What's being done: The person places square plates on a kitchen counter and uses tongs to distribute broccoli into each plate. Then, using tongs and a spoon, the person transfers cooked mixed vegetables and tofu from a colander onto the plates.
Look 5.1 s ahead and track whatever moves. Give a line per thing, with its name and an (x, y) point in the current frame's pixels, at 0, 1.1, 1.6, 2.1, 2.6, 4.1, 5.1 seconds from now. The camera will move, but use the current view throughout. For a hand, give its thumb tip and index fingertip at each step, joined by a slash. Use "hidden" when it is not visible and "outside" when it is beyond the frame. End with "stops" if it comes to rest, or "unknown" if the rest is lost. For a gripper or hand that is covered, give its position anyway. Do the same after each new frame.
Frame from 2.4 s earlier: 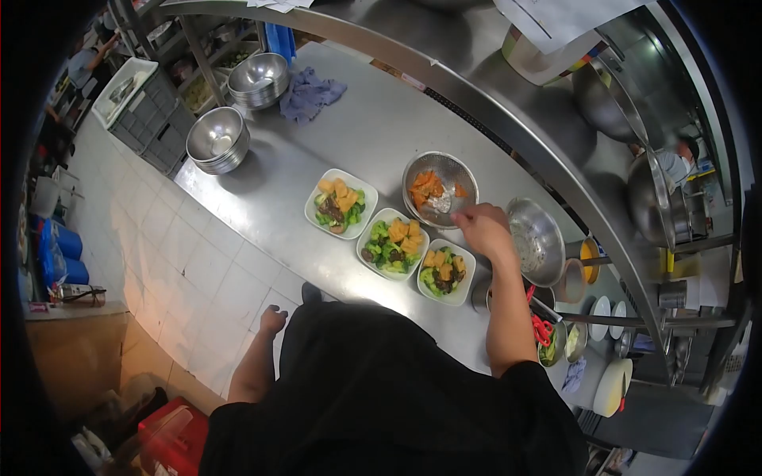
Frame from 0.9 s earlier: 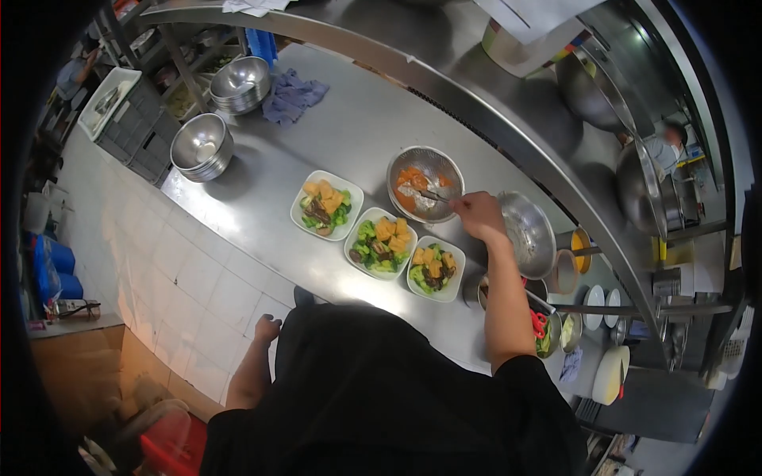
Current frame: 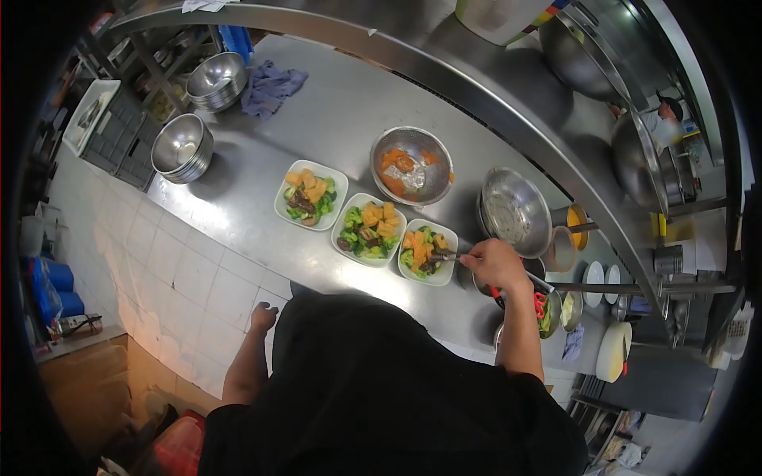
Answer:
metal tongs: (446, 256) (416, 182) (429, 197) (452, 262) (427, 185) (408, 189) (412, 170)
right hand: (463, 257)/(470, 257) (426, 189)/(438, 191) (445, 201)/(452, 204) (467, 267)/(472, 275) (438, 195)/(448, 200) (416, 190)/(423, 192) (419, 172)/(429, 177)

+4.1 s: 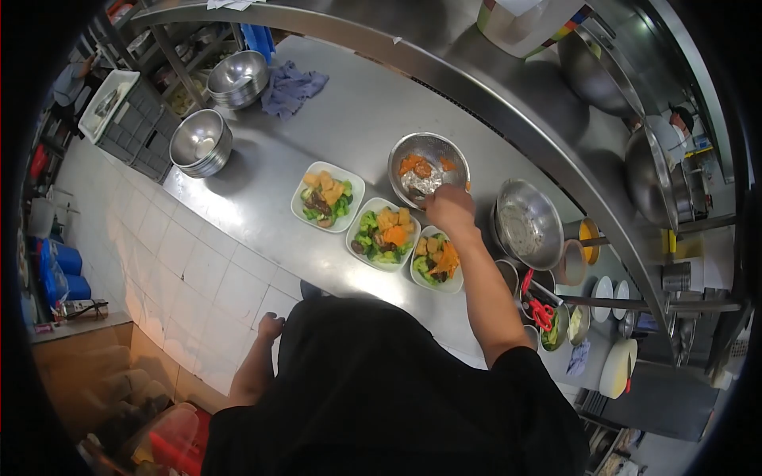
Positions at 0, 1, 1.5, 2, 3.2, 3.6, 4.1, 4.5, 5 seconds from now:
metal tongs: (424, 196) (429, 177) (445, 171) (448, 178) (440, 181) (436, 183) (430, 186) (431, 184) (434, 194)
left hand: (283, 315)/(274, 312) (282, 312)/(273, 309) (284, 310)/(274, 306) (287, 300)/(280, 306) (397, 177)/(390, 175) (391, 174)/(387, 172) stops
right hand: (432, 197)/(438, 199) (436, 180)/(445, 185) (451, 177)/(461, 183) (464, 183)/(469, 184) (452, 182)/(458, 186) (452, 187)/(456, 192) (438, 190)/(445, 194) (444, 187)/(447, 191) (442, 200)/(449, 207)

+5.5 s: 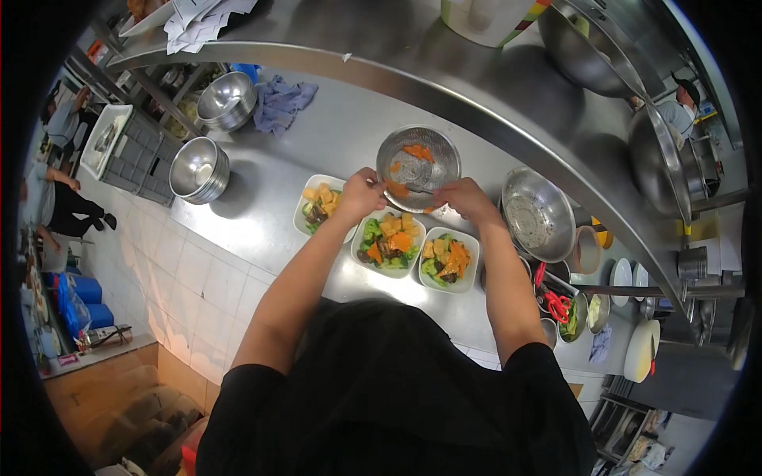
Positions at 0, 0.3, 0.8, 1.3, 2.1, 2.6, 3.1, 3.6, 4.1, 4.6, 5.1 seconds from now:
metal tongs: (423, 193) (428, 197) (414, 191) (408, 205) (424, 168) (430, 171) (416, 163) (422, 165) (412, 171) (381, 179) (425, 172)
left hand: (384, 181)/(381, 181) (385, 181)/(380, 181) (383, 182)/(379, 183) (379, 186)/(372, 189) (378, 185)/(372, 184) (378, 183)/(374, 183) (375, 182)/(371, 180) (265, 208)/(259, 204) (264, 232)/(259, 227) stops
right hand: (436, 189)/(440, 198) (443, 194)/(450, 208) (421, 187)/(428, 200) (422, 206)/(429, 215) (431, 171)/(442, 174) (442, 175)/(450, 182) (425, 169)/(434, 174) (425, 166)/(435, 170) (426, 175)/(433, 182) (391, 187)/(402, 193) (435, 179)/(448, 184)

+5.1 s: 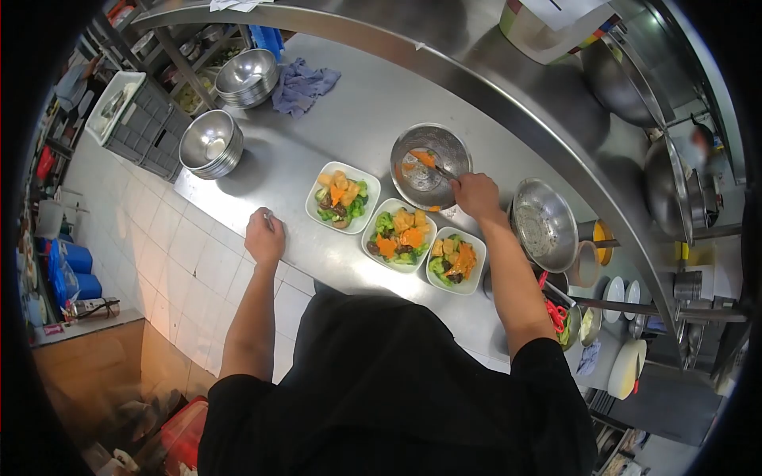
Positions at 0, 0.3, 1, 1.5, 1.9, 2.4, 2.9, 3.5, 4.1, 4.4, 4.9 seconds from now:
metal tongs: (443, 171) (446, 174) (422, 185) (421, 188) (428, 202) (469, 222) (438, 183) (424, 176) (412, 176) (394, 180) (440, 197)
left hand: (273, 215)/(267, 209) (272, 215)/(267, 209) (272, 216)/(267, 208) (383, 180)/(376, 183) (393, 178)/(390, 185) (395, 176)/(392, 182) (391, 174)/(388, 178) (321, 164)/(319, 159) (283, 214)/(280, 209) stops
right hand: (453, 179)/(464, 186) (459, 184)/(463, 186) (432, 187)/(440, 200) (427, 187)/(435, 200) (442, 205)/(449, 216) (484, 230)/(488, 242) (448, 193)/(455, 201) (438, 181)/(441, 187) (422, 184)/(430, 192) (408, 190)/(412, 196) (453, 203)/(458, 206)

